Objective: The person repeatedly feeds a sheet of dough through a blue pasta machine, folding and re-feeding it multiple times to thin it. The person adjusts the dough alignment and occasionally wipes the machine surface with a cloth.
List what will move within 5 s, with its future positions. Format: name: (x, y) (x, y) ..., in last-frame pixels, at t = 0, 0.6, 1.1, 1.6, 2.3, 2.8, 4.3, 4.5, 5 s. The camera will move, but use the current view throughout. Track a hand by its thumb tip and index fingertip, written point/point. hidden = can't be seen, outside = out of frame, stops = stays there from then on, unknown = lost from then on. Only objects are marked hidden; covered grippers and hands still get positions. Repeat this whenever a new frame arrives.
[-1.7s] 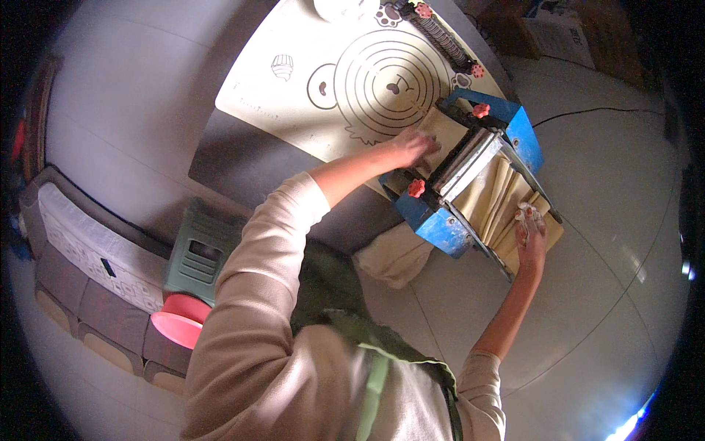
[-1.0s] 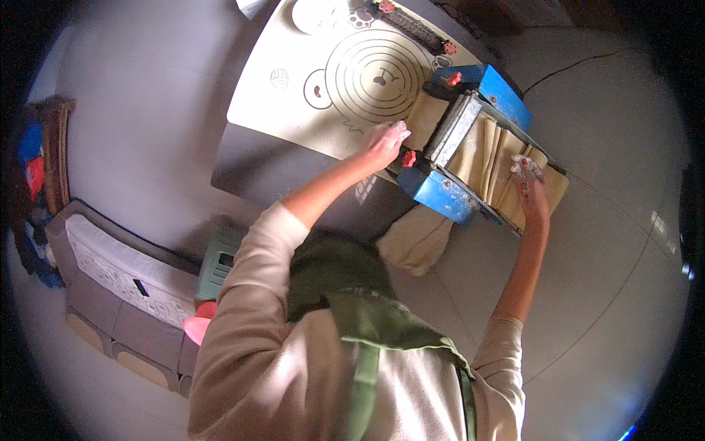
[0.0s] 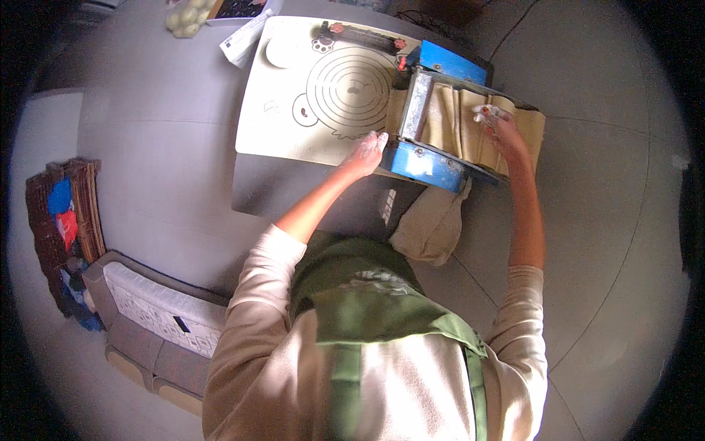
small white patterned cloth: (488, 114) (474, 105) (480, 111) (484, 94) (480, 90) (481, 95) (489, 98) (488, 93) (484, 95)
left hand: (383, 134)/(374, 138) (485, 190)/(495, 182) (480, 185)/(484, 177) (473, 141)/(459, 109) (474, 134)/(467, 111) (481, 152)/(474, 136) (469, 136)/(454, 112) (477, 134)/(462, 108) (482, 136)/(477, 115)
right hand: (485, 110)/(480, 110) (472, 103)/(468, 102) (475, 105)/(471, 106) (481, 91)/(477, 89) (481, 90)/(482, 83) (481, 96)/(481, 92) (489, 98)/(487, 97) (487, 94)/(484, 92) (482, 97)/(479, 91)

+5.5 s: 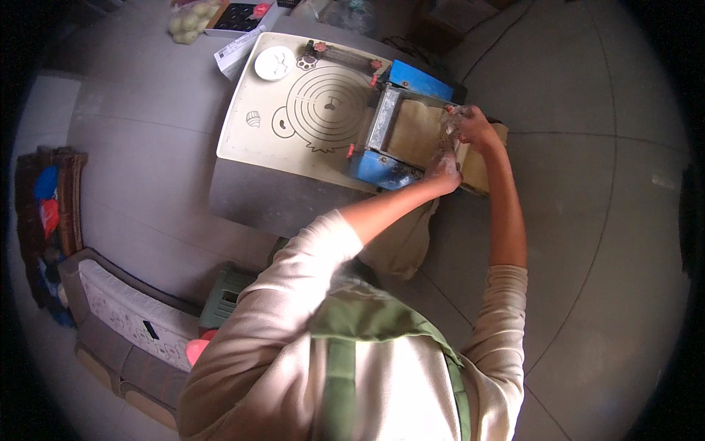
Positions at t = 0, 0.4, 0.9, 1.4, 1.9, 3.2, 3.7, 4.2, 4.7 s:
small white patterned cloth: (455, 115) (460, 126) (463, 127) (472, 117) (471, 114) (475, 133) (481, 125) (471, 117) (463, 119)
left hand: (454, 170)/(449, 155) (443, 151)/(437, 144) (431, 143)/(425, 113) (449, 155)/(443, 135) (463, 158)/(459, 142) (436, 146)/(436, 115) (451, 150)/(446, 143) (468, 159)/(459, 137) (483, 176)/(478, 143)
right hand: (450, 108)/(455, 112) (460, 121)/(465, 120) (459, 121)/(458, 123) (471, 119)/(474, 112) (472, 109)/(471, 111) (475, 130)/(474, 129) (480, 120)/(475, 122) (475, 120)/(476, 113) (468, 124)/(470, 113)

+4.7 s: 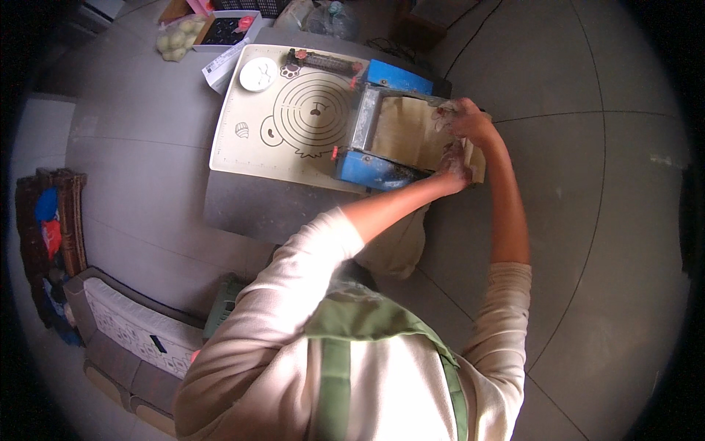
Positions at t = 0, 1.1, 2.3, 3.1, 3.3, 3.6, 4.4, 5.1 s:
small white patterned cloth: (446, 112) (469, 129) (463, 127) (466, 131) (476, 132) (467, 129) (465, 126) (466, 122)
left hand: (471, 168)/(464, 135) (448, 173)/(452, 153) (448, 173)/(439, 149) (449, 159)/(445, 132) (468, 164)/(458, 142) (440, 155)/(442, 136) (421, 148)/(419, 126) (429, 149)/(429, 135)
right hand: (451, 117)/(453, 106) (467, 120)/(462, 125) (465, 128)/(463, 127) (465, 129)/(464, 127) (471, 134)/(471, 130) (464, 125)/(462, 125) (464, 120)/(462, 123) (460, 120)/(465, 118)

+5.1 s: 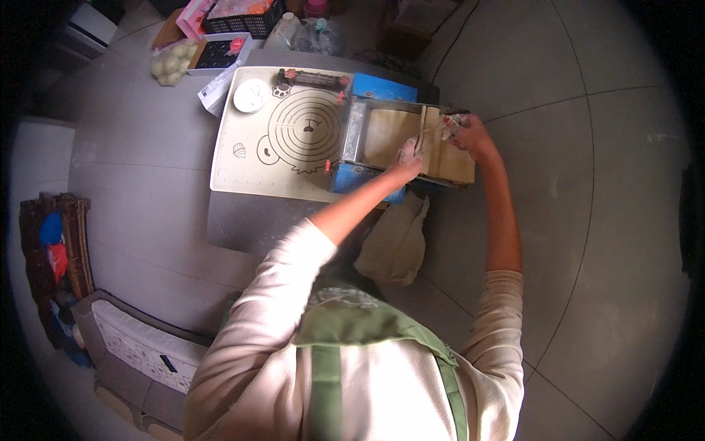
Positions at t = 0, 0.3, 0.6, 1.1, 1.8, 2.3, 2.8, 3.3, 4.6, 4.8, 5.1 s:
small white patterned cloth: (452, 125) (448, 126) (449, 123) (454, 121) (452, 126) (456, 122) (440, 118) (465, 122) (463, 122) (469, 124) (471, 129)
left hand: (418, 155)/(418, 142) (410, 152)/(413, 128) (414, 155)/(413, 135) (445, 168)/(448, 143) (410, 144)/(399, 120) (424, 155)/(419, 128) (441, 174)/(445, 154) (424, 154)/(419, 131) (385, 158)/(382, 140) (420, 155)/(408, 129) (433, 150)/(420, 123)
right hand: (445, 123)/(451, 121) (441, 120)/(442, 125) (445, 118)/(443, 121) (449, 115)/(445, 120) (450, 118)/(449, 126) (452, 119)/(449, 120) (440, 115)/(440, 110) (462, 115)/(461, 120) (463, 114)/(457, 124) (470, 119)/(463, 124) (472, 125)/(466, 125)

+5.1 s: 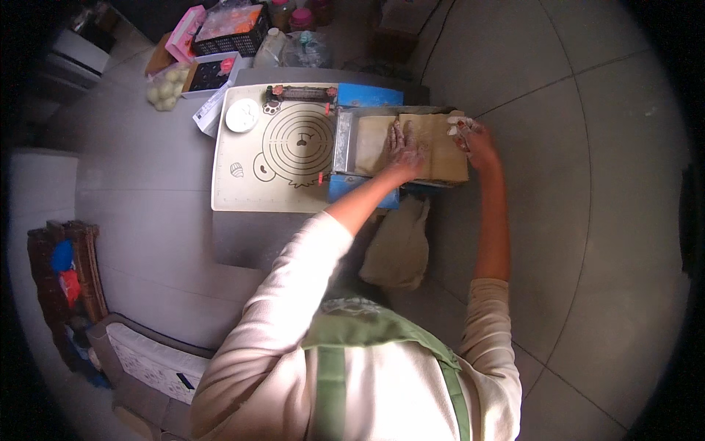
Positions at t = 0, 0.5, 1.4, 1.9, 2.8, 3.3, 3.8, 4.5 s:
left hand: (423, 151)/(408, 125) (426, 160)/(420, 136) (440, 169)/(423, 147) (403, 147)/(397, 130) (390, 176)/(382, 158) (419, 165)/(402, 142) (395, 160)/(388, 136) (435, 169)/(422, 143)
right hand: (459, 121)/(454, 121) (452, 114)/(447, 114) (457, 111)/(452, 114) (452, 116)/(451, 116) (449, 117)/(447, 119) (453, 114)/(449, 117) (446, 112)/(445, 117) (454, 116)/(449, 123)

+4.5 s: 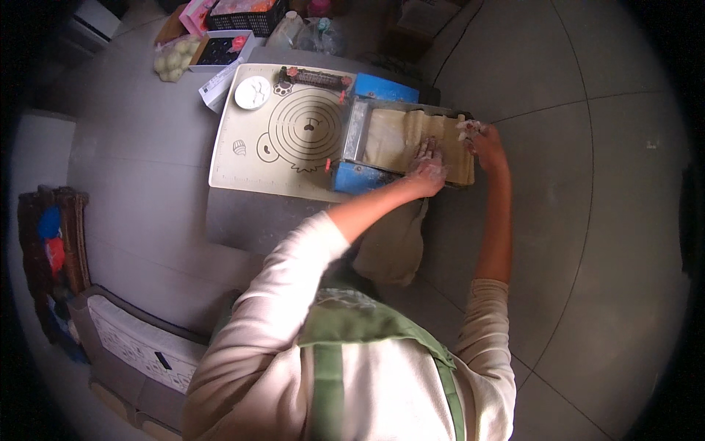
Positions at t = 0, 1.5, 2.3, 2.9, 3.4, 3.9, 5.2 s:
small white patterned cloth: (469, 129) (464, 127) (469, 118) (472, 128) (480, 123) (475, 124) (484, 127)
left hand: (443, 171)/(434, 144) (406, 146)/(406, 120) (426, 172)/(428, 150) (447, 175)/(442, 154) (399, 155)/(393, 131) (452, 170)/(437, 140) (407, 158)/(398, 137)
right hand: (469, 123)/(463, 129) (467, 127)/(460, 126) (469, 120)/(465, 118) (471, 129)/(468, 125) (477, 126)/(475, 121) (476, 127)/(474, 122) (484, 131)/(479, 124)

